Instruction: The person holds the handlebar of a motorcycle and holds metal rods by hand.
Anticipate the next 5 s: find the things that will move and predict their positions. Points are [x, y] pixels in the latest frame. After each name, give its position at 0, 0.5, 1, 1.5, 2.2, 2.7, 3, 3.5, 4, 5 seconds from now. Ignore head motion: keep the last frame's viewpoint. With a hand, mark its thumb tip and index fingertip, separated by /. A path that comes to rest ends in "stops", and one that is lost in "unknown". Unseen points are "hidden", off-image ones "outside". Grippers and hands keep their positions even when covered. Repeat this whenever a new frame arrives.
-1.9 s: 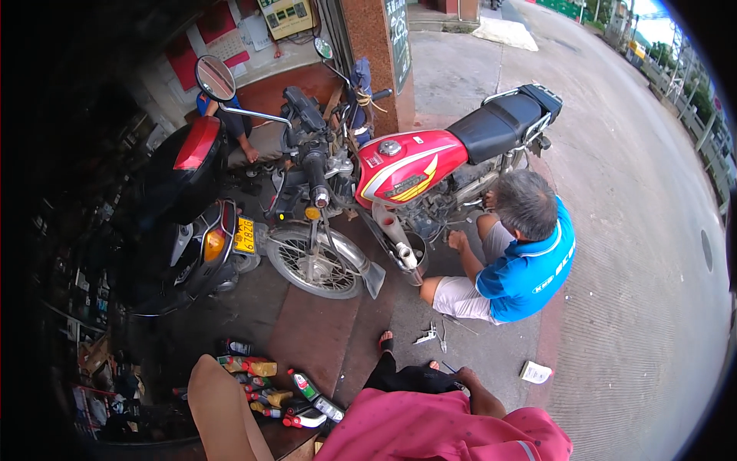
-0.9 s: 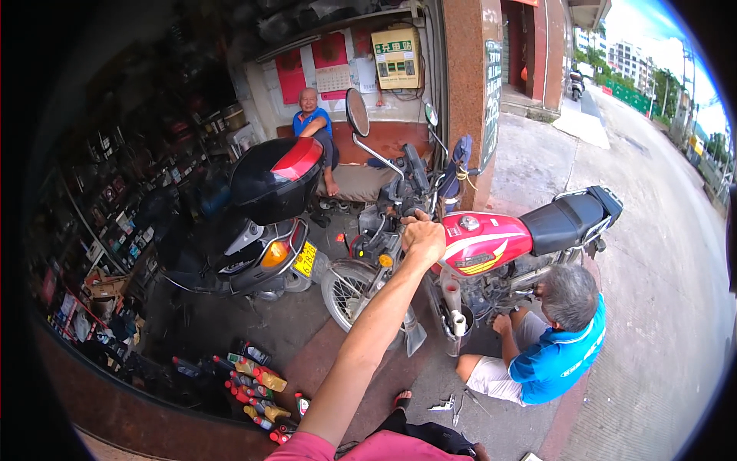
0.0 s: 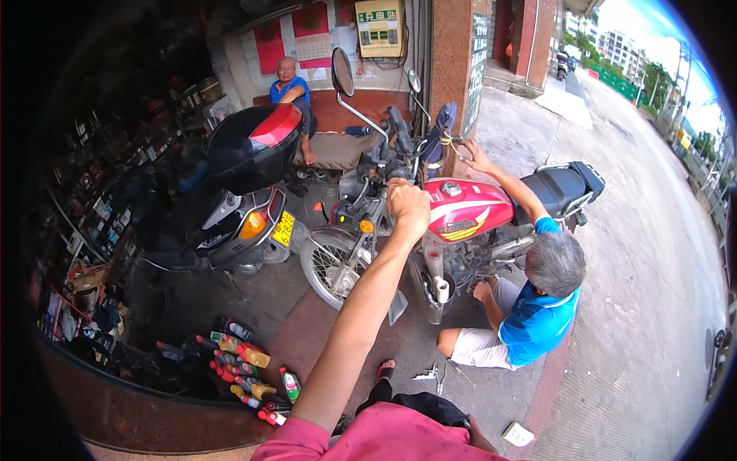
left hand: [417, 202]/[410, 197] [418, 200]/[415, 202] [416, 197]/[413, 199] [416, 198]/[412, 196] [415, 196]/[412, 197] [417, 197]/[413, 198] [417, 198]/[414, 199] [420, 198]/[416, 200] [421, 205]/[419, 206] [416, 195]/[409, 179]

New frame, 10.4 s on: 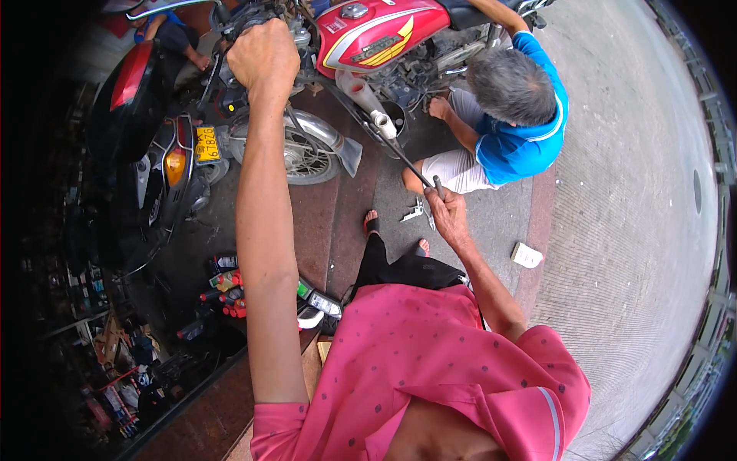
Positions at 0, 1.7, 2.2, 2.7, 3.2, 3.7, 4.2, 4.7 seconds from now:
metal rods (T-handle wrench): [412, 168] [409, 211] [427, 184] [429, 192] [438, 175] [417, 193] [415, 152] [399, 168]
right hand: [429, 192]/[434, 206] [442, 238]/[450, 258] [463, 224]/[463, 244] [459, 226]/[459, 246] [461, 204]/[460, 223] [443, 215]/[445, 234] [428, 186]/[433, 200] [415, 188]/[419, 200]

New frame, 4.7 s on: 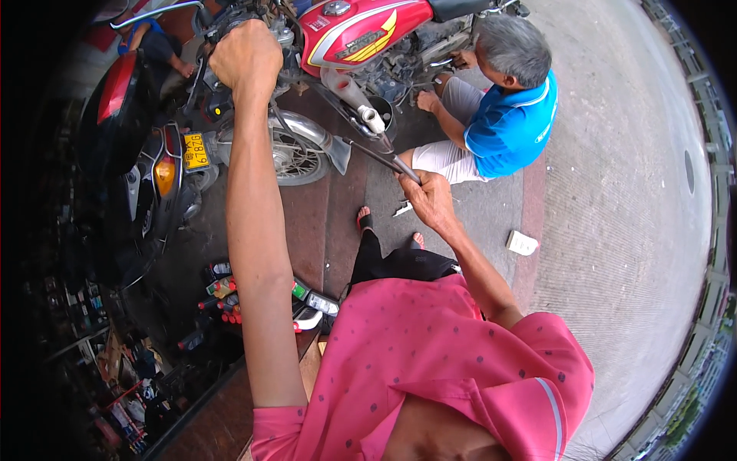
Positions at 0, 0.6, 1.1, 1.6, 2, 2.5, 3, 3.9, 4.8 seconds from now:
left hand: [261, 37]/[253, 39] [260, 38]/[252, 39] [257, 38]/[247, 41] [252, 38]/[243, 40] [255, 38]/[245, 39] [254, 38]/[239, 35] [251, 40]/[237, 42] [253, 39]/[236, 37] [257, 34]/[240, 30]
right hand: [407, 179]/[412, 191] [401, 174]/[408, 184] [388, 182]/[393, 185] [392, 189]/[399, 192] [395, 189]/[403, 194] [396, 187]/[405, 191] [399, 188]/[405, 194] [402, 188]/[410, 195] [403, 193]/[408, 198]

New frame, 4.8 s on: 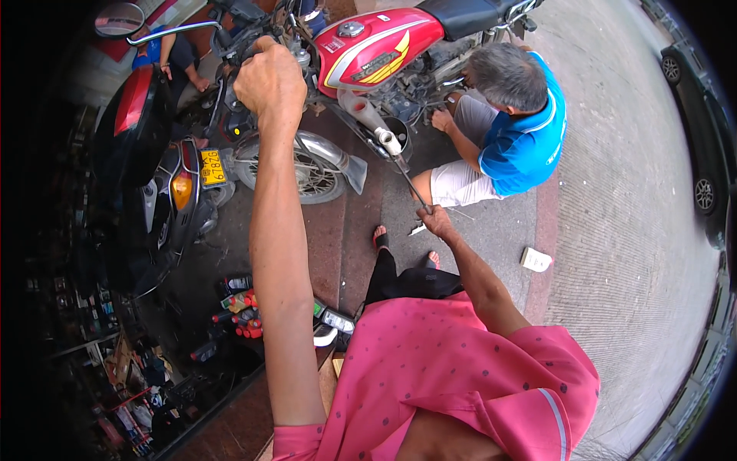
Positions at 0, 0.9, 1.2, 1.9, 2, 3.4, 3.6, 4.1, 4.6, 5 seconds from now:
left hand: [278, 56]/[261, 51] [289, 64]/[280, 56] [293, 65]/[288, 61] [300, 63]/[294, 61] [298, 63]/[293, 63] [306, 52]/[278, 63] [300, 55]/[278, 63] stops

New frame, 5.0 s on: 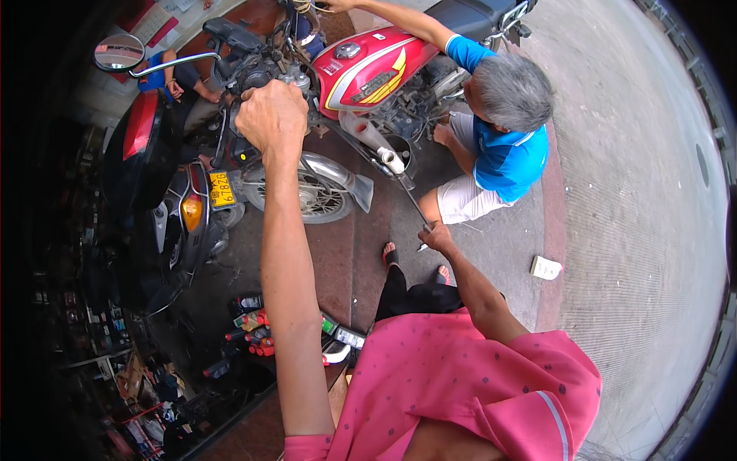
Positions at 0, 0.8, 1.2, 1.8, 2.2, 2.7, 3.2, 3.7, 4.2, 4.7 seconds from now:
left hand: [294, 86]/[273, 97] [272, 93]/[255, 94] [270, 92]/[253, 93] [274, 91]/[263, 91] [276, 92]/[261, 90] [269, 92]/[256, 91] [269, 92]/[256, 95] stops

